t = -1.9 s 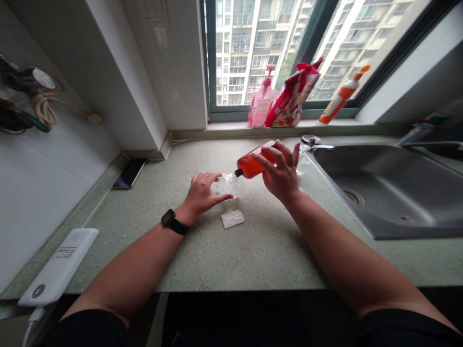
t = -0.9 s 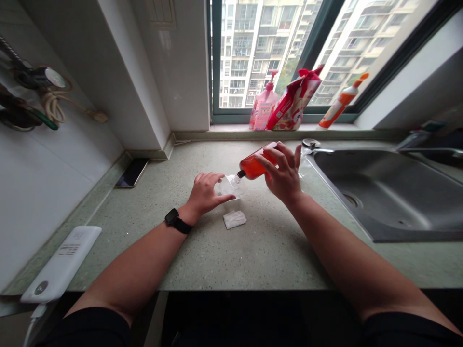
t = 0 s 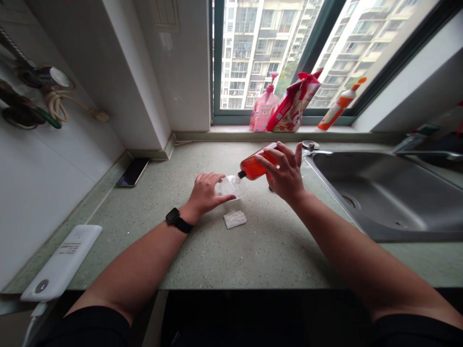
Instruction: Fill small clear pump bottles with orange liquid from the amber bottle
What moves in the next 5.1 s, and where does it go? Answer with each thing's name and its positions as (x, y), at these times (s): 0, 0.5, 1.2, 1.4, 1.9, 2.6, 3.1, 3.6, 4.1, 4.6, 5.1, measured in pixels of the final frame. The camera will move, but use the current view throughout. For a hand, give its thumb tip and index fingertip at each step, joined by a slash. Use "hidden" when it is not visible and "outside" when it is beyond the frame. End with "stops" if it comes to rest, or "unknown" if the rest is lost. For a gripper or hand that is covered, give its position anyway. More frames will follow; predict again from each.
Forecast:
amber bottle: (258, 163) (258, 162) (257, 161) (257, 161) (257, 161) (253, 161) (250, 162) (248, 162) (244, 162) stops
left hand: (236, 198)/(227, 180) (235, 199)/(227, 180) (234, 198)/(225, 181) (234, 198)/(225, 180) (234, 198)/(225, 181) (233, 200)/(224, 183) (232, 200)/(222, 184) stops
right hand: (268, 167)/(253, 156) (267, 166)/(252, 156) (267, 165)/(251, 156) (267, 165)/(250, 156) (267, 164)/(248, 157) (264, 165)/(245, 160) (263, 165)/(241, 161) (260, 164)/(238, 163) (255, 165)/(235, 165) stops

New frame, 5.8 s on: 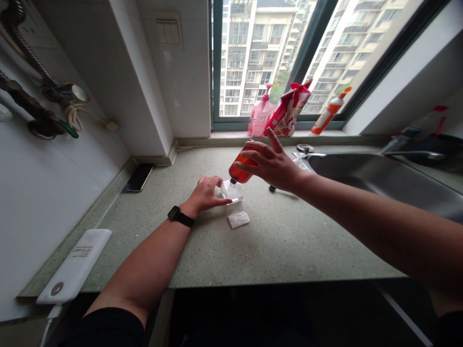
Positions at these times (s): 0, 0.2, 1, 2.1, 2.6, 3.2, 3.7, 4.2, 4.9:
amber bottle: (243, 165) (243, 165) (243, 165) (250, 167) (258, 164) (259, 170) (264, 166) stops
folded white tissue: (239, 220) (239, 220) (239, 220) (239, 220) (239, 220) (239, 220) (239, 220) (239, 221) (252, 180)
right hand: (253, 166)/(234, 169) (252, 165)/(235, 168) (252, 168)/(233, 167) (258, 171)/(241, 160) (255, 177)/(259, 158) (253, 180)/(260, 168) (259, 183)/(257, 183) (240, 214)/(239, 214) (252, 181)/(250, 177)

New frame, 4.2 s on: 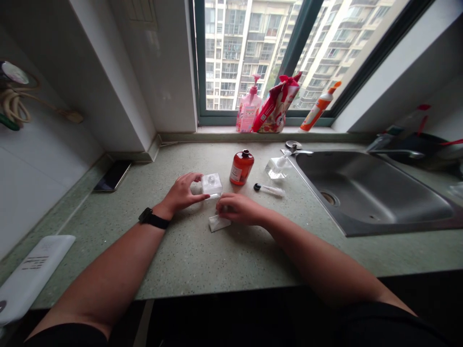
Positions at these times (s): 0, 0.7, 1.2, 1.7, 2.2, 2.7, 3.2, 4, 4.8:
small clear square bottle: (211, 185) (214, 188) (217, 189) (218, 192) (217, 189) (214, 183) (206, 177) (215, 188) (215, 191)
folded white tissue: (219, 223) (233, 180) (230, 187) (223, 189) (225, 186) (228, 184) (219, 210) (220, 218) (220, 218)
white pump head with tube: (273, 191) (273, 191) (273, 191) (273, 191) (273, 191) (273, 191) (273, 191) (275, 189) (236, 159)
left hand: (210, 196)/(204, 180) (213, 201)/(208, 180) (214, 201)/(211, 180) (214, 202)/(215, 183) (215, 199)/(213, 180) (214, 196)/(207, 177) (209, 190)/(199, 172) (214, 200)/(206, 182) (213, 202)/(206, 184)
right hand: (220, 216)/(219, 216) (233, 180)/(232, 176) (229, 189)/(220, 183) (227, 194)/(216, 194) (229, 190)/(218, 187) (228, 189)/(218, 184) (220, 210)/(213, 208) (277, 199)/(275, 191) (238, 167)/(239, 166)

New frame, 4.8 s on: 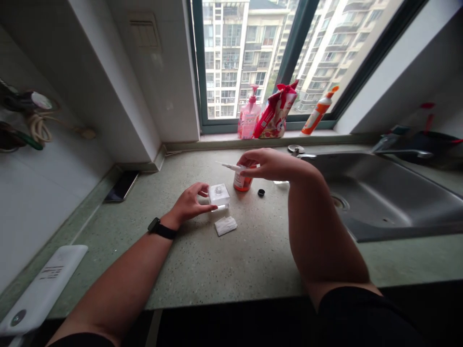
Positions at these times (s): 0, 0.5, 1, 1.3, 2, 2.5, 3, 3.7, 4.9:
white pump head with tube: (237, 169) (235, 175) (226, 184) (222, 186) stops
right hand: (241, 174)/(241, 173) (238, 181)/(234, 176) (229, 189)/(224, 185) (225, 193)/(219, 189) (224, 196)/(220, 194) (215, 199)/(218, 187) (221, 195)/(216, 191) (223, 196)/(213, 189) (213, 194)/(222, 192)

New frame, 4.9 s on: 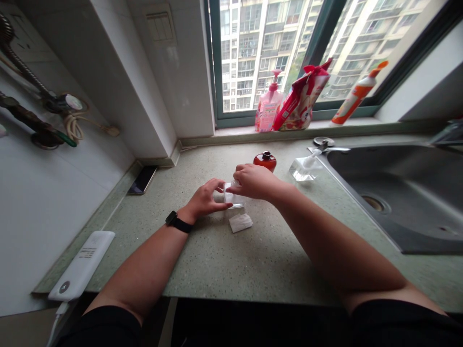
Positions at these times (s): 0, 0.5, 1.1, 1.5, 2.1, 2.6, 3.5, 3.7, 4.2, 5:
small clear square bottle: (234, 198) (234, 197) (234, 197) (234, 197) (233, 197) (234, 197) (234, 196) (232, 192) (227, 185) (220, 180)
white pump head with tube: (236, 184) (236, 185) (235, 185) (236, 185) (235, 185) (236, 185) (235, 185) (232, 183) (229, 178) (226, 176)
left hand: (233, 208)/(227, 188) (233, 207)/(228, 188) (233, 208)/(227, 189) (233, 207)/(228, 189) (233, 207)/(227, 189) (233, 207)/(226, 189) (233, 206)/(227, 187) (231, 203)/(226, 181) (230, 196)/(220, 176) (227, 190)/(215, 172)
right hand: (228, 190)/(238, 188) (239, 191)/(230, 186) (235, 194)/(225, 177) (236, 191)/(229, 188) (238, 193)/(225, 183) (231, 192)/(233, 184) (234, 199)/(228, 185) (235, 193)/(224, 183) (229, 182)/(223, 179) (231, 179)/(218, 173)

